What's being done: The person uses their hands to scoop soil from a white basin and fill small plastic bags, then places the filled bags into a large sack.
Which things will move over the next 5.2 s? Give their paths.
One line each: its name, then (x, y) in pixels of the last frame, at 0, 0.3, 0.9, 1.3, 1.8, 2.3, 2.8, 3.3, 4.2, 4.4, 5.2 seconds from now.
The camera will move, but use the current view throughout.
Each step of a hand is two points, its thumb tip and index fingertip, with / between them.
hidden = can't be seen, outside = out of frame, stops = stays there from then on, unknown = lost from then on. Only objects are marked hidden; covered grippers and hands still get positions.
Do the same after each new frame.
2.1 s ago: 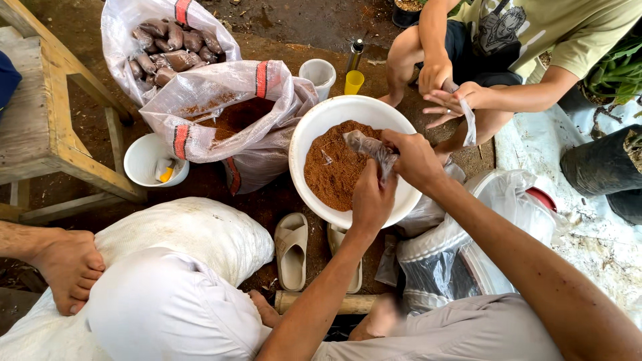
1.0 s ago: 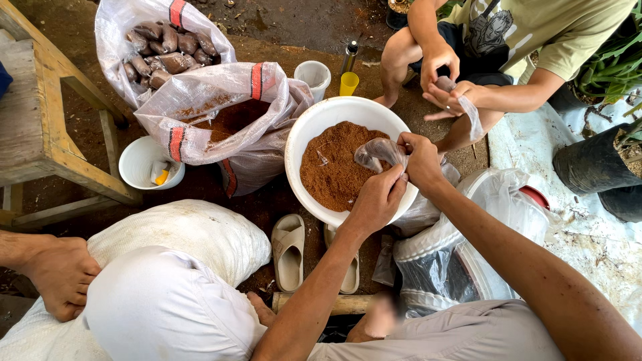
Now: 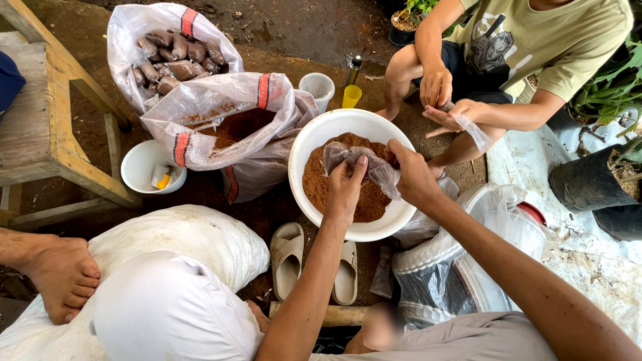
small clear plastic bag of soil: (363, 162) (366, 163) (370, 167) (377, 179) (377, 179) (375, 178) (378, 182) (378, 178) (377, 183) (373, 182) (360, 173)
left hand: (362, 159)/(370, 159) (370, 162)/(379, 164) (357, 161)/(369, 174) (370, 169)/(386, 181) (375, 175)/(387, 186) (374, 177)/(387, 181) (367, 175)/(386, 184) (364, 175)/(382, 187) (355, 182)/(374, 179) (356, 174)/(377, 183) (345, 174)/(360, 177)
right hand: (384, 171)/(387, 160) (381, 176)/(377, 159) (395, 152)/(388, 158) (374, 160)/(371, 181) (376, 160)/(373, 178) (378, 162)/(369, 174) (375, 163)/(371, 180) (382, 157)/(373, 173) (376, 163)/(374, 183) (374, 163)/(365, 176) (372, 165)/(376, 174)

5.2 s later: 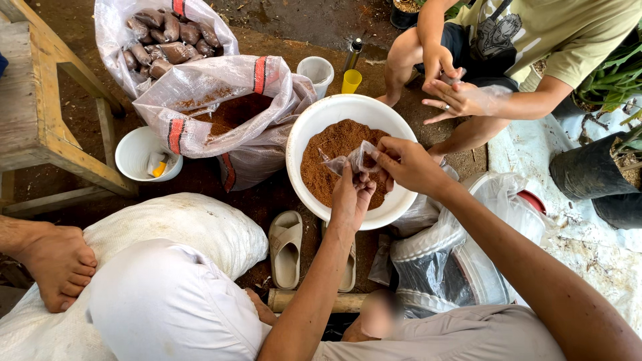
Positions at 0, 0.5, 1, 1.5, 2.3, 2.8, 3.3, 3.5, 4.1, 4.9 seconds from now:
small clear plastic bag of soil: (359, 163) (367, 172) (366, 178) (369, 183) (379, 183) (377, 182) (369, 177) (372, 186) (366, 176) (364, 190)
left hand: (343, 165)/(359, 168) (362, 159)/(358, 161) (373, 167)/(369, 171) (369, 170)/(362, 168) (382, 181)/(373, 178) (380, 169)/(379, 175) (375, 175)/(376, 181) (375, 176)/(374, 189) (376, 179)/(372, 159) (384, 190)/(367, 155)
right hand: (372, 155)/(376, 166) (378, 158)/(383, 155) (361, 173)/(367, 175) (368, 173)/(374, 164) (378, 180)/(380, 168) (366, 175)/(373, 170) (372, 178)/(372, 167) (366, 180)/(370, 171) (367, 158)/(365, 156) (357, 152)/(367, 174)

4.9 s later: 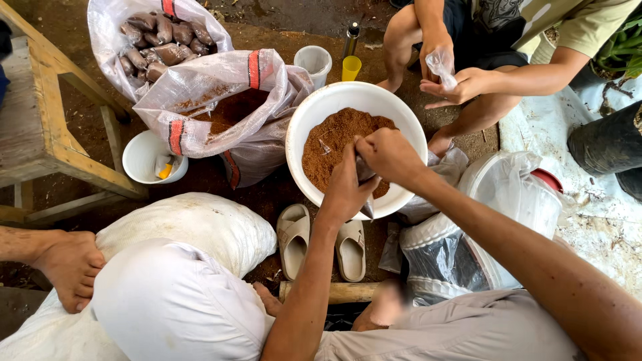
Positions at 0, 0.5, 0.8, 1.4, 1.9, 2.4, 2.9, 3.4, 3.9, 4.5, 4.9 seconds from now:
small clear plastic bag of soil: (365, 176) (366, 176) (362, 171) (369, 177) (358, 172) (355, 170) (355, 162) (351, 166) (346, 160) stops
left hand: (385, 175)/(365, 141) (374, 159)/(373, 158) (357, 148)/(364, 151) (360, 154)/(372, 151) (342, 149)/(365, 152) (329, 145)/(352, 158) (337, 146)/(353, 145) (340, 152)/(360, 159) (321, 147)/(349, 153) (334, 157)/(348, 152) (336, 158)/(348, 152)
right hand: (356, 139)/(367, 160) (359, 120)/(376, 153) (357, 130)/(367, 151) (355, 134)/(365, 158) (351, 130)/(351, 151) (353, 134)/(352, 157) (347, 160)/(350, 162) (346, 150)/(349, 171) (341, 147)/(346, 171) (345, 144)/(347, 172) (346, 149)/(354, 177)

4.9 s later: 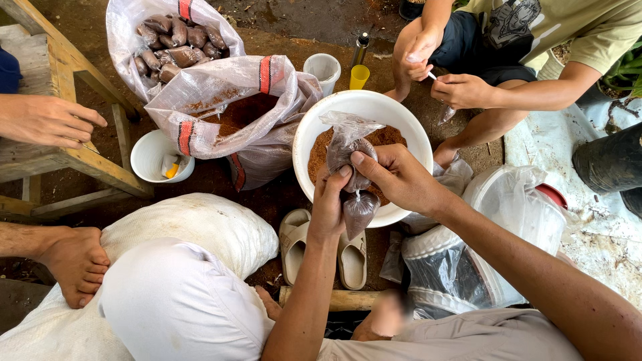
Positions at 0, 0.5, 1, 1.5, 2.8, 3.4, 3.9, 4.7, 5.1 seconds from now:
small clear plastic bag of soil: (354, 168) (368, 176) (364, 172) (365, 180) (375, 185) (382, 184) (380, 180) (386, 174) (375, 180)
left hand: (347, 167)/(359, 162) (356, 152)/(358, 146) (359, 158)/(358, 158) (359, 175)/(356, 170) (354, 164)/(376, 168) (364, 169)/(384, 170) (383, 187)/(388, 166) (393, 190)/(389, 162) (384, 181)/(388, 170)
right hand: (358, 159)/(364, 187) (368, 181)/(374, 177) (366, 173)/(374, 176) (382, 169)/(389, 171) (378, 183)/(376, 171) (389, 181)/(396, 170) (388, 174)/(398, 164) (381, 139)/(395, 148) (369, 150)/(376, 164)

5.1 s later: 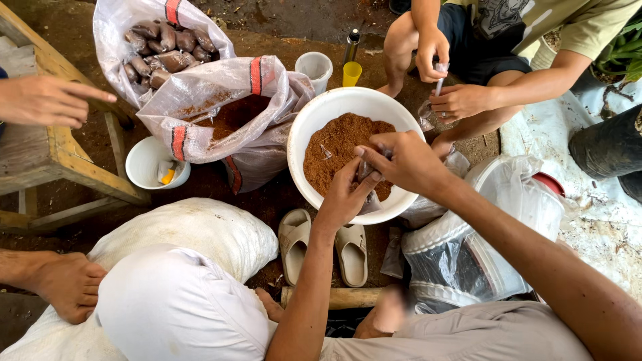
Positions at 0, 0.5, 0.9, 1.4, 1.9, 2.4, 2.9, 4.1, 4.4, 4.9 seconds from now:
small clear plastic bag of soil: (369, 175) (374, 169) (371, 167) (373, 177) (372, 173) (366, 188) (357, 190) (364, 171) (391, 161) (367, 172)
left hand: (378, 176)/(382, 165) (362, 158)/(371, 167) (357, 156)/(365, 160) (361, 163)/(368, 185) (366, 161)/(363, 170) (364, 169)/(372, 182) (338, 162)/(356, 165) (357, 172)/(365, 162) (392, 184)/(383, 156) (385, 190)/(369, 158)
right hand: (362, 145)/(370, 159) (363, 173)/(382, 172) (364, 171)/(372, 177) (376, 187)/(384, 190) (364, 189)/(376, 192) (365, 197)/(381, 203) (354, 191)/(379, 203) (371, 162)/(370, 162) (399, 134)/(410, 148) (368, 152)/(373, 166)

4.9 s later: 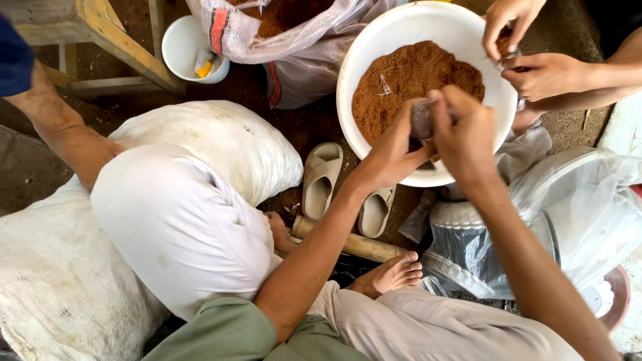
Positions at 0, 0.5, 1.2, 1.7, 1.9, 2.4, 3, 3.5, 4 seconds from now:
small clear plastic bag of soil: (423, 120) (450, 133) (471, 126) (487, 100) (458, 108) (413, 92) (419, 6) (421, 28) (410, 67)
left hand: (438, 146)/(431, 104) (442, 156)/(443, 122) (453, 142)/(464, 104) (499, 88)/(474, 84) (489, 90)/(485, 79) (433, 60)/(425, 55) outside outside (439, 26)/(432, 18)
right hand: (432, 95)/(432, 115) (495, 97)/(486, 123) (507, 115)/(513, 103) (493, 96)/(504, 87) (466, 106)/(491, 95) (446, 72)/(458, 81) (420, 5)/(417, 19) (416, 39)/(417, 37) (422, 59)/(425, 64)

